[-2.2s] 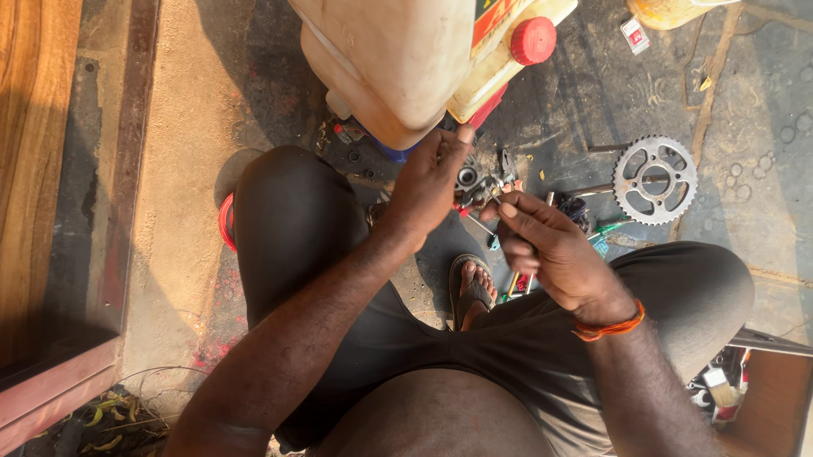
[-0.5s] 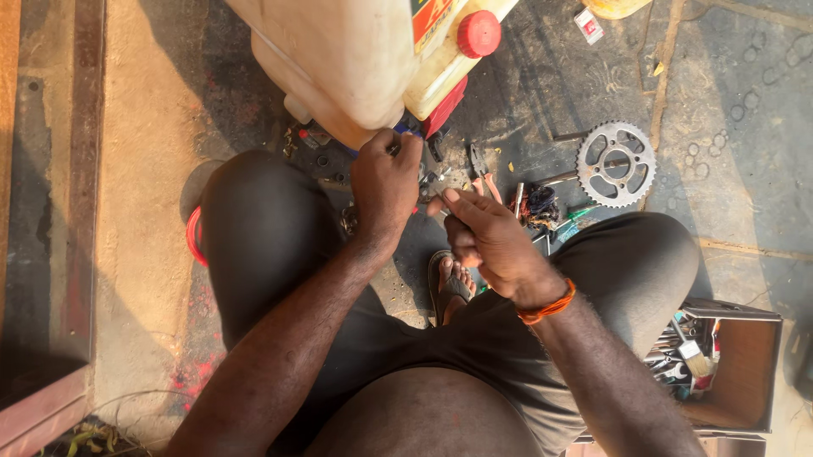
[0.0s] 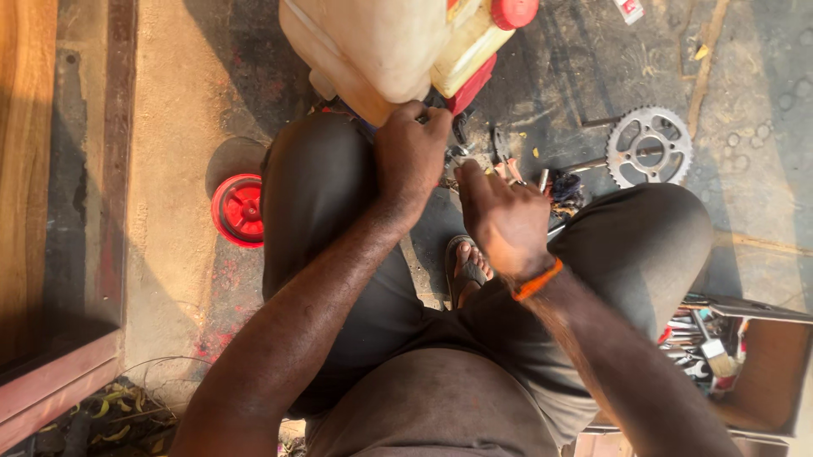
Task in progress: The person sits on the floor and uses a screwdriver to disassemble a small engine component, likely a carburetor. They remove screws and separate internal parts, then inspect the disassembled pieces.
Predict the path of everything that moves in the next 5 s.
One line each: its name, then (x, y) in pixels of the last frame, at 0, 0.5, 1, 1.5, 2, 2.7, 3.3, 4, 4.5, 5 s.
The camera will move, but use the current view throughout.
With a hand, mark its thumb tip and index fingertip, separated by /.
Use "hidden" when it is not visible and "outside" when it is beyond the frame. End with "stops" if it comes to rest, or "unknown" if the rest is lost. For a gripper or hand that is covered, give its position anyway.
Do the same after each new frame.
metal carburetor body: (445, 142) (445, 146) (439, 157) (436, 152) (441, 152) (441, 155) stops
green-handled screwdriver: hidden (503, 176) (495, 164) (504, 161) (513, 154) (515, 162) (511, 157) (514, 157) (518, 162) (512, 157)
left hand: (439, 104)/(434, 118) (455, 111)/(442, 132) (450, 125)/(443, 147) (446, 119)/(441, 135) (453, 130)/(446, 127) (462, 139)/(450, 131) (462, 140)/(451, 135) stops
right hand: (462, 176)/(469, 174) (491, 181)/(484, 172) (481, 176)/(498, 157) (495, 173)/(504, 156) (506, 167)/(516, 150) (507, 163)/(512, 157) (496, 170)/(516, 138) (498, 166)/(513, 143) (505, 161)/(513, 157) (493, 174)/(511, 140)

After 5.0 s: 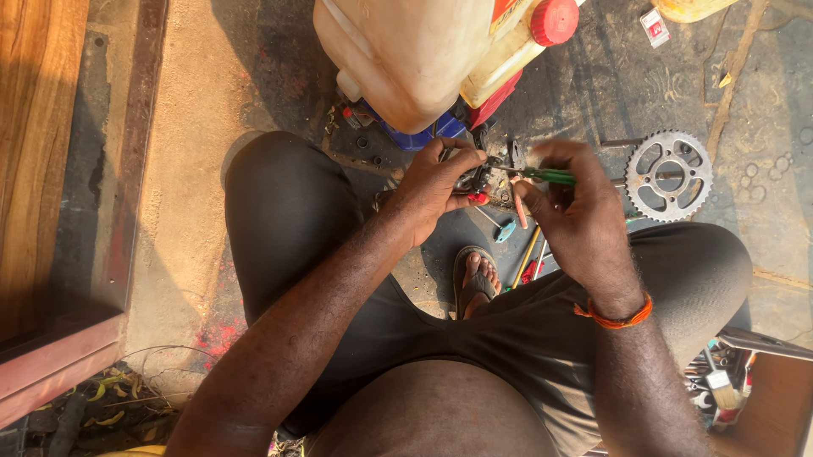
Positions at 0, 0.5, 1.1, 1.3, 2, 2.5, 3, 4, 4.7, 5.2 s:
metal carburetor body: (462, 170) (465, 172) (465, 170) (465, 169) (464, 155) (465, 154) (481, 161) (476, 157) (478, 168) (465, 158)
green-handled screwdriver: (537, 174) (541, 177) (542, 174) (539, 168) (548, 174) (557, 174) (538, 178) (532, 184) (557, 180) (543, 177)
black carburetor cover with red knob: (480, 183) (481, 183) (481, 181) (480, 180) (484, 172) (485, 171) (499, 182) (491, 181) (491, 181) (479, 168)
left hand: (481, 154)/(473, 151) (481, 154)/(473, 150) (482, 155)/(472, 152) (478, 153)/(471, 150) (480, 147)/(473, 138) (480, 146)/(476, 135) (490, 156)/(490, 142) (486, 150)/(488, 137) (474, 149)/(491, 150) (466, 138)/(469, 137)
right hand: (517, 189)/(538, 157) (535, 175)/(540, 172) (536, 181)/(545, 172) (514, 188)/(541, 143) (539, 185)/(542, 169) (539, 178)/(550, 154) (504, 188)/(516, 149) (498, 194)/(514, 147) (537, 174)/(534, 144) (529, 189)/(532, 162)

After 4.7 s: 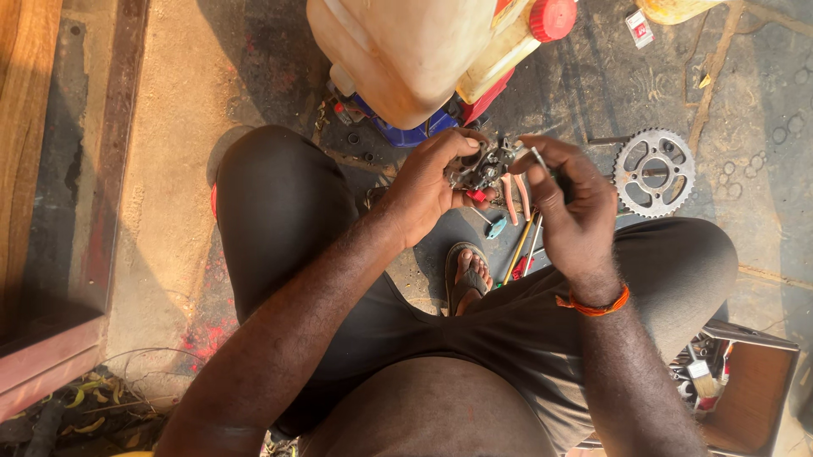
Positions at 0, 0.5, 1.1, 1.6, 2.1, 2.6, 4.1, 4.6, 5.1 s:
metal carburetor body: (473, 164) (460, 154) (459, 152) (460, 153) (461, 155) (465, 160) (482, 179) (504, 182) (476, 152)
green-handled screwdriver: (551, 175) (538, 173) (531, 182) (532, 180) (535, 175) (547, 168) (547, 176) (502, 222) (506, 203)
black carburetor cover with red knob: (485, 176) (474, 164) (472, 160) (472, 163) (476, 165) (480, 170) (492, 190) (492, 179) (492, 167)
left hand: (469, 145)/(485, 146) (461, 133)/(463, 132) (461, 130)/(460, 129) (464, 135)/(461, 132) (467, 138)/(464, 134) (472, 143)/(469, 139) (492, 160)/(492, 162) (507, 198)/(508, 164) (498, 170)/(486, 134)
right hand: (532, 169)/(529, 140) (523, 184)/(527, 158) (521, 195)/(526, 169) (512, 183)/(529, 166) (520, 184)/(527, 169) (534, 174)/(547, 159) (514, 178)/(516, 162) (513, 176)/(493, 176) (516, 164)/(496, 170)

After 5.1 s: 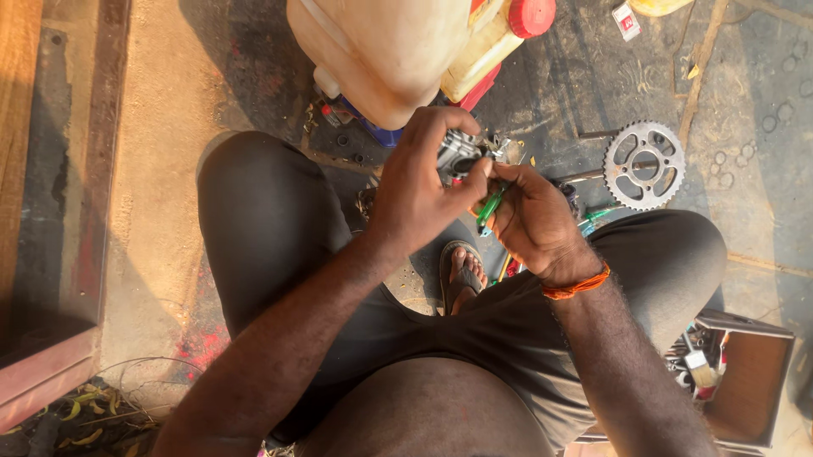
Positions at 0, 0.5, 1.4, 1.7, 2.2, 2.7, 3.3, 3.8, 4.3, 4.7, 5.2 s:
metal carburetor body: (460, 151) (452, 154) (461, 168) (464, 170) (463, 170) (459, 166) (438, 149) (441, 164) (445, 163) (448, 168) (450, 174)
green-handled screwdriver: (494, 201) (501, 199) (523, 201) (523, 197) (516, 190) (533, 192) (499, 182) (472, 196) (446, 210) (425, 221) hidden
black carburetor cover with red knob: (476, 165) (466, 169) (479, 184) (483, 185) (484, 184) (480, 169) (458, 151) (463, 173) (466, 172) (466, 179) (465, 183)
left hand: (483, 169)/(469, 133) (466, 146)/(458, 138) (480, 163)/(469, 144) (481, 171)/(472, 151) (478, 174)/(469, 155) (461, 150)/(462, 148) (436, 128)/(438, 128) (450, 152)/(448, 148) (448, 149)/(449, 146) (451, 131)/(459, 152) (449, 135)/(461, 154)
right hand: (503, 161)/(483, 168) (499, 170)/(477, 166) (492, 175)/(492, 179) (493, 176)/(491, 182) (491, 175)/(487, 185) (526, 169)/(516, 172) (495, 151)/(483, 152) (409, 212)/(410, 205) (443, 213)/(450, 212) (492, 116)/(480, 123) (464, 195)/(478, 121)

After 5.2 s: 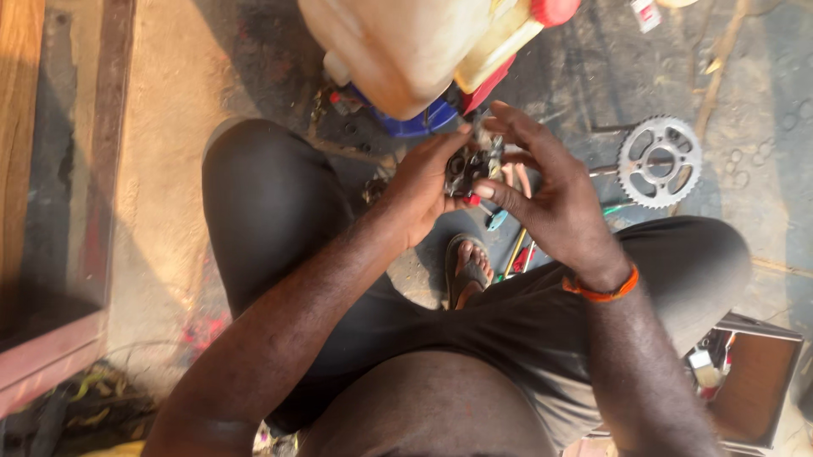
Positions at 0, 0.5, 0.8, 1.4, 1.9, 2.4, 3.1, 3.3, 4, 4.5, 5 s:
metal carburetor body: (462, 166) (479, 159) (493, 153) (488, 150) (486, 148) (489, 157) (487, 148) (478, 143) (484, 145) (482, 150) (478, 148)
black carburetor cover with red knob: (478, 176) (497, 169) (508, 166) (502, 165) (500, 164) (504, 172) (502, 168) (495, 159) (497, 162) (500, 161) (495, 167)
left hand: (463, 126)/(474, 145) (467, 124)/(481, 145) (490, 126)/(487, 128) (487, 125)/(481, 121) (483, 122)/(480, 120) (486, 129)/(484, 130) (480, 119)/(484, 127) (468, 110)/(478, 122) (483, 113)/(482, 120) (480, 115)/(484, 125) (468, 110)/(478, 129)
right hand: (477, 188)/(495, 113) (504, 147)/(500, 131) (526, 152)/(523, 133) (514, 152)/(514, 128) (506, 172)/(507, 127) (515, 146)/(510, 133) (507, 162)/(516, 117) (477, 193)/(504, 119) (486, 186)/(520, 115) (486, 177)/(508, 154) (532, 143)/(504, 137)

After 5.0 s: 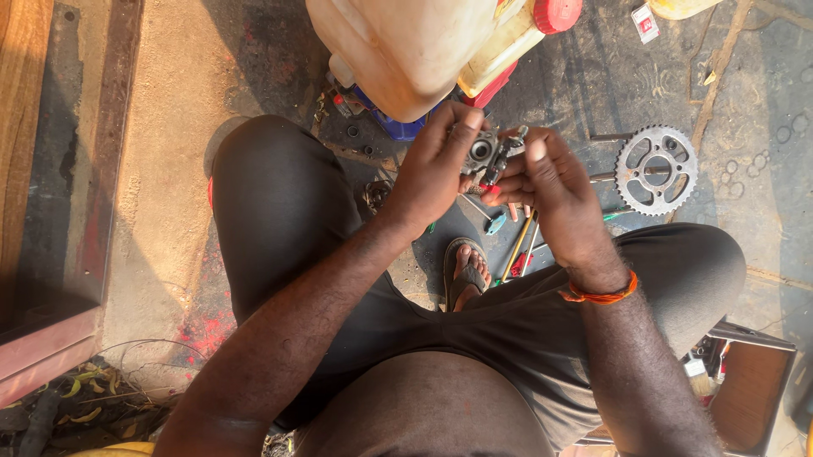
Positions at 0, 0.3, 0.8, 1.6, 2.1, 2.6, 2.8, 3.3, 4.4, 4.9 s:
metal carburetor body: (479, 151) (477, 153) (478, 156) (476, 158) (472, 162) (469, 175) (470, 164) (476, 155) (488, 152) (463, 152)
black carburetor cover with red knob: (495, 170) (494, 171) (493, 175) (496, 178) (494, 181) (474, 189) (482, 173) (490, 175) (511, 175) (523, 163)
left hand: (470, 114)/(480, 133) (473, 116)/(483, 141) (472, 116)/(480, 138) (474, 118)/(477, 137) (470, 126)/(472, 145) (474, 143)/(473, 173) (470, 137)/(473, 165) (478, 123)/(467, 130) (491, 120)/(483, 123) (464, 111)/(466, 135)
right hand: (533, 147)/(505, 141) (522, 150)/(508, 142) (521, 159)/(508, 148) (477, 187)/(495, 152) (469, 189)/(488, 154) (459, 207)/(499, 171) (460, 179)/(498, 176) (506, 156)/(486, 145) (481, 179)/(503, 146) (528, 165)/(518, 140)

